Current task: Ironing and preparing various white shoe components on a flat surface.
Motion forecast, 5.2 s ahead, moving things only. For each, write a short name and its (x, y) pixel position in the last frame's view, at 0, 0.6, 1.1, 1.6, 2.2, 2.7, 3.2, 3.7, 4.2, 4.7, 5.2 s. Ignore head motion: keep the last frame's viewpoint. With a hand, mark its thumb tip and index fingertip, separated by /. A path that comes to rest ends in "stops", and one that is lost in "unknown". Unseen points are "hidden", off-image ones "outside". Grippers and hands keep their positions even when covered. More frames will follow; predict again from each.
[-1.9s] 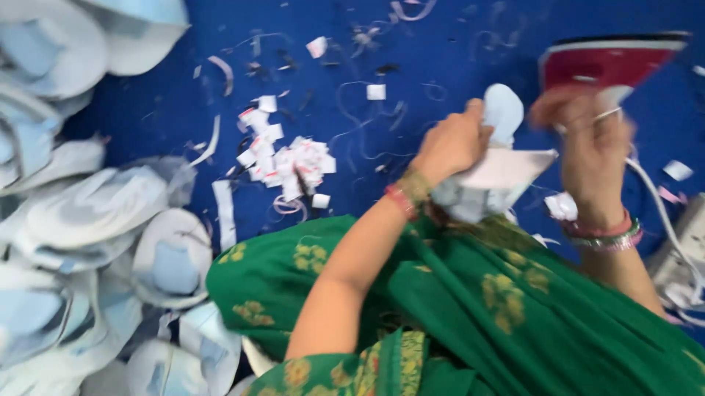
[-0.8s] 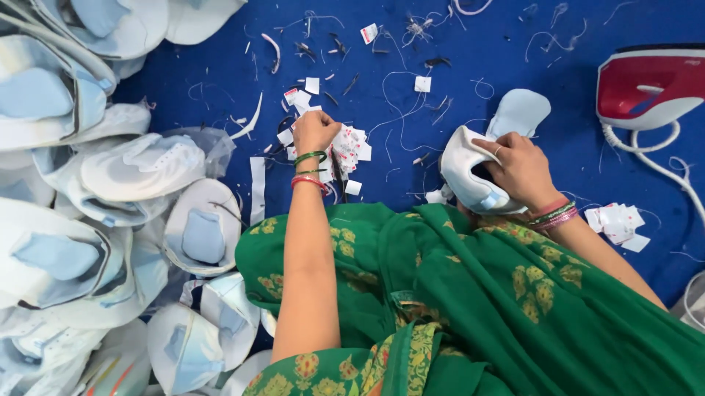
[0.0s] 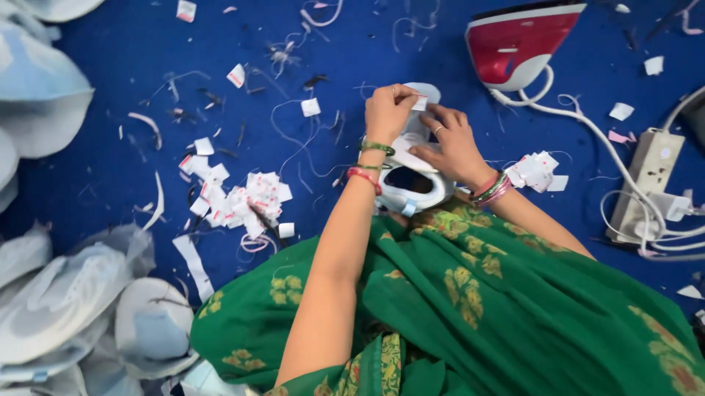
red and white electric iron: (518, 46) (518, 46) (516, 48) (469, 107) (474, 91) (459, 103) (441, 92) (467, 13) (483, 58) (511, 77) (511, 77)
white and light blue shoe upper: (66, 297) (66, 297) (66, 297) (66, 297) (66, 297) (66, 297) (66, 297) (66, 297) (66, 297) (41, 195) (374, 121)
left hand: (415, 95)/(413, 93) (402, 136)/(407, 102) (397, 130)/(407, 98) (401, 130)/(410, 98) (447, 165)/(428, 137) (447, 165)/(430, 136) (444, 170)/(427, 141) (417, 96)/(403, 83) (212, 154)/(200, 130) (57, 264)/outside (306, 168)/(273, 142)
right hand: (413, 153)/(422, 117) (413, 143)/(417, 101) (490, 87)/(526, 75) (445, 127)/(474, 100) (441, 95)/(475, 76) (427, 120)/(447, 95) (404, 108)/(431, 84) (458, 15)/outside (496, 73)/(500, 45) (504, 103)/(511, 86) (416, 133)/(395, 109)

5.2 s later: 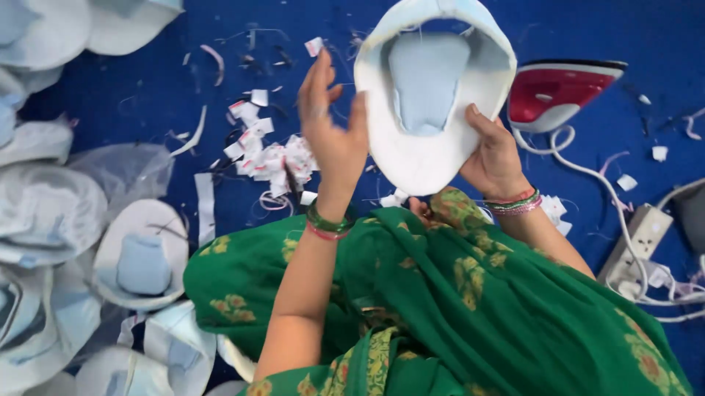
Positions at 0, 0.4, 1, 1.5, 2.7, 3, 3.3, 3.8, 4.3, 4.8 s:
red and white electric iron: (556, 93) (556, 93) (556, 93) (556, 93) (556, 93) (556, 93) (556, 93) (576, 102) (534, 145) (543, 130)
white and light blue shoe upper: (433, 93) (478, 124) (441, 134) (449, 179) (455, 188) (455, 187) (451, 187) (454, 189) (456, 191) (454, 180)
small white label with red print: hidden hidden (407, 184) (433, 145) (491, 136) stops
left hand: (372, 102)/(352, 68) (470, 129)/(453, 126) (406, 187)/(393, 185) (420, 143)/(422, 138) (480, 133)/(481, 132) (471, 137)/(479, 124) (454, 167)/(473, 142) (452, 163)/(475, 142) (458, 171)/(476, 142) (486, 202)/(480, 176)
right hand: (472, 108)/(457, 86) (527, 112)/(535, 93) (444, 150)/(423, 135) (450, 184)/(444, 172) (458, 181)/(490, 143) (458, 178)/(485, 141) (461, 181)/(488, 137) (536, 136)/(570, 129) (499, 150)/(526, 133) (508, 134)/(539, 116)

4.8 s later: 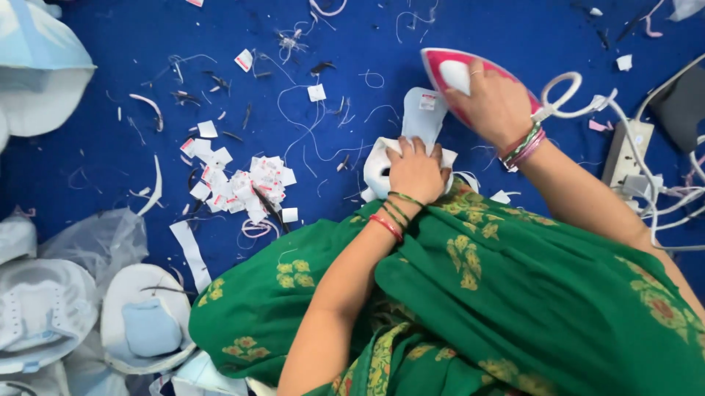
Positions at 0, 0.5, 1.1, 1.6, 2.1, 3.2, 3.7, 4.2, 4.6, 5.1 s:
red and white electric iron: (474, 86) (449, 106) (432, 90) (467, 17) (483, 60) (497, 57) stops
white and light blue shoe upper: (412, 156) (410, 159) (408, 158) outside hidden hidden hidden hidden hidden hidden
white and light blue shoe upper: (146, 317) (146, 317) (146, 317) (146, 317) (146, 317) (335, 115) (380, 135) (377, 160) (377, 143) (384, 140)
small white label with red print: hidden hidden hidden hidden hidden hidden hidden (580, 168) (580, 168) (547, 166)
left hand: (448, 170)/(435, 145) (446, 175)/(434, 148) (447, 174)/(435, 138) outside (180, 189)/(176, 180) (242, 146)/(247, 102) (407, 152)/(374, 109) (427, 140)/(417, 89) (422, 129)/(424, 94) (417, 145)/(427, 118)
right hand: (446, 96)/(472, 68) (429, 114)/(444, 90) (411, 99)/(432, 74) (467, 21)/outside (483, 82)/(494, 52) (353, 168)/(338, 119) (442, 133)/(421, 126) (498, 121)/(495, 97) (425, 177)/(425, 162) (536, 175)/(553, 169)

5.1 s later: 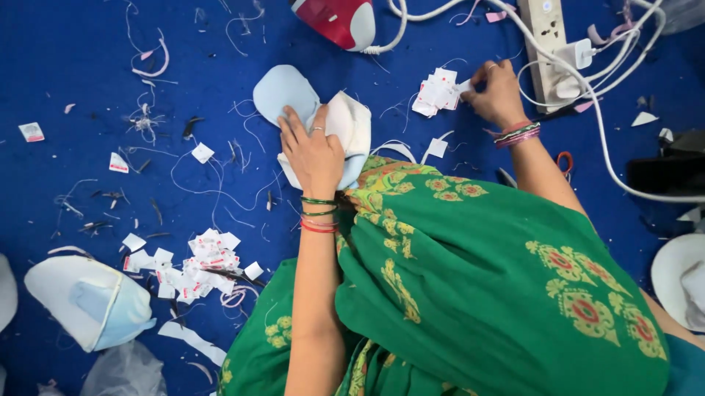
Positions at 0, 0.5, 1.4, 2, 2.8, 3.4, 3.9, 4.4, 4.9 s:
red and white electric iron: (336, 20) (336, 20) (336, 20) (336, 20) (319, 12) (296, 65) (274, 78) (268, 29) (248, 62)
white and light blue shoe upper: (317, 130) (324, 130) (326, 134) (332, 139) (327, 131) (326, 134) (324, 133) (320, 124) (318, 124)
small white label with red print: (464, 88) (472, 87) (331, 120) (276, 99) (274, 94) hidden hidden (281, 77) hidden
left hand: (326, 137)/(321, 105) (327, 142)/(330, 111) (322, 144)/(331, 125) (307, 141)/(292, 109) (304, 127)/(282, 98) (319, 126)/(293, 104) (350, 141)/(323, 115) (348, 137)/(321, 114) (345, 137)/(318, 111)
right hand: (466, 96)/(479, 82) (473, 89)/(484, 69) (343, 112)/(339, 101) (284, 87)/(274, 83) (334, 51)/(356, 6) (282, 97)/(287, 56) (269, 85)/(269, 38) (271, 63)/(273, 20) (255, 70)/(267, 31)

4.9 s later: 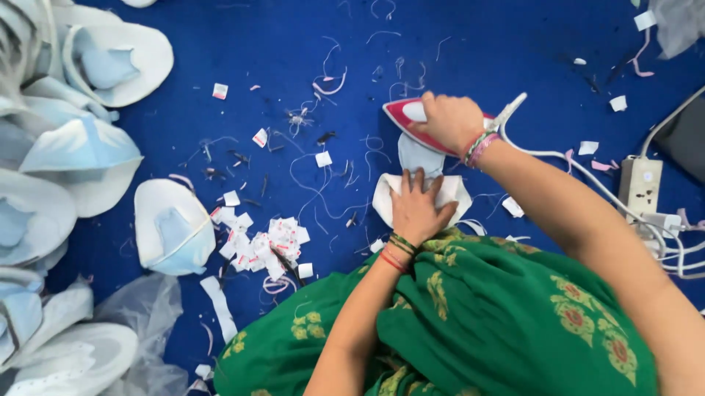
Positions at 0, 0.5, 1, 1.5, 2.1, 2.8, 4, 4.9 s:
red and white electric iron: (435, 123) (451, 68) (482, 101) (477, 111) stops
white and light blue shoe upper: (174, 227) (174, 227) (167, 238) (336, 181) (436, 159) (418, 178) (426, 210) (425, 212)
small white label with red print: hidden (365, 286) (365, 286) (365, 286) (367, 273) (369, 259) (427, 172) (434, 164)
right hand: (409, 128)/(431, 105) (451, 78)/(472, 58) (473, 121)/(488, 96) (404, 218)/(411, 168) (442, 168)/(441, 146) (411, 201)/(390, 186) (426, 215)/(438, 174) (427, 218)/(436, 168)

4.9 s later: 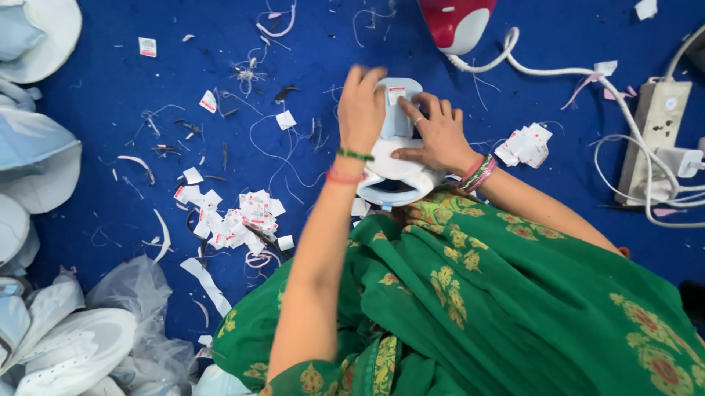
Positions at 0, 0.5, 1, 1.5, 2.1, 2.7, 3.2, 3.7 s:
red and white electric iron: (455, 22) (455, 22) (455, 22) (419, 52) (426, 75) (410, 102) (395, 61) outside
white and light blue shoe upper: (397, 152) (396, 151) (395, 152) (392, 151) (385, 150) (386, 154) (383, 146) (337, 75)
left hand: (390, 95)/(393, 83) (386, 137)/(388, 98) (375, 131)/(385, 98) (374, 128)/(382, 93) (424, 165)/(409, 138) (420, 164)/(408, 142) (420, 162)/(407, 134) (330, 43)/(318, 2)
right hand: (395, 160)/(402, 100) (397, 154)/(402, 100) (415, 121)/(434, 75) (421, 60)/(443, 29) (399, 79)/(427, 53) (396, 105)/(420, 77) (370, 89)/(396, 54) outside

